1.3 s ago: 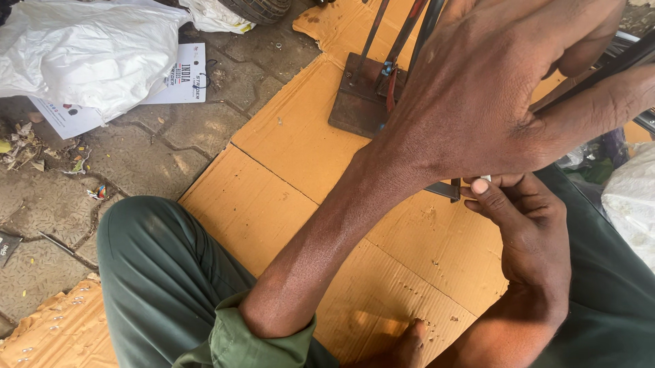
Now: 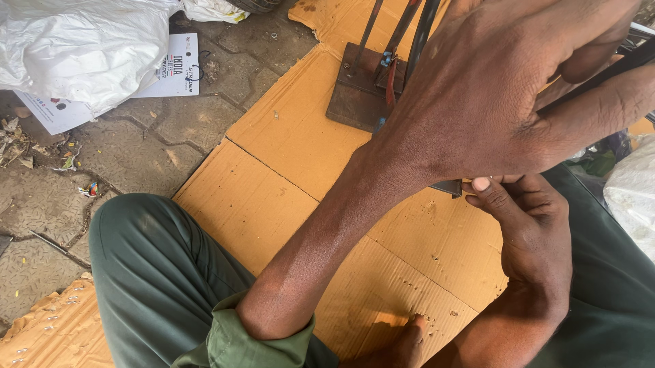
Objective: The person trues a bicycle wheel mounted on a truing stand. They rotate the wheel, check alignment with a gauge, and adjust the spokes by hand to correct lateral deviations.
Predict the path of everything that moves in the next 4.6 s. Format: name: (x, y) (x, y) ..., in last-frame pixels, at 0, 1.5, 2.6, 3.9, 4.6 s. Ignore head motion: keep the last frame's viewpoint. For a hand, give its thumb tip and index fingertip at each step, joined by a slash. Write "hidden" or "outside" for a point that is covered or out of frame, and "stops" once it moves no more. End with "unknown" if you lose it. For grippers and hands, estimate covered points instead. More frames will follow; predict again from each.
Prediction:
black spoked bicycle wheel: (583, 84) (580, 84) (557, 70) (560, 61) (536, 57)
left hand: (647, 99)/(645, 18) (626, 100)/(619, 56) outside/(631, 61) (518, 84)/(483, 85) (453, 143)/(455, 121)
right hand: (481, 181)/(482, 179) (478, 178)/(477, 166) (476, 180)/(478, 175) (460, 174)/(500, 146) (485, 142)/(525, 103)

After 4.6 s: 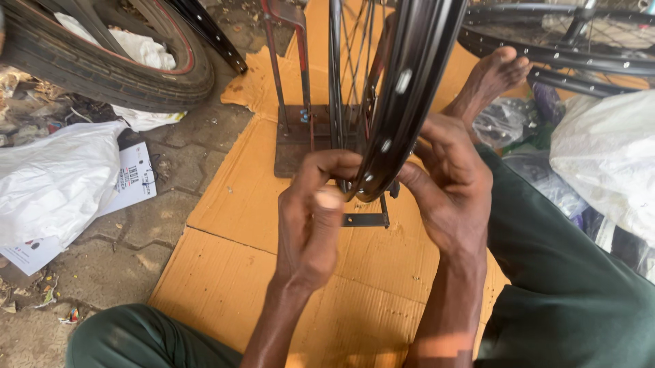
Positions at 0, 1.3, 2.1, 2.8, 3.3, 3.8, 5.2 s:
black spoked bicycle wheel: (394, 92) (417, 26) (421, 46) (431, 26) (419, 33) (421, 46) (415, 87)
round silver spoke wrench: hidden hidden (415, 6) hidden hidden (491, 14) (404, 203)
left hand: (335, 193)/(355, 161) (425, 17)/outside (392, 117)/(381, 49) (415, 56)/outside (410, 66)/(396, 7) (409, 92)/(392, 24) (460, 105)/(406, 110)
right hand: (394, 168)/(410, 127) outside (405, 12)/outside outside/(483, 0) (432, 10)/(468, 26) (460, 23)/(489, 31) (398, 220)/(404, 214)

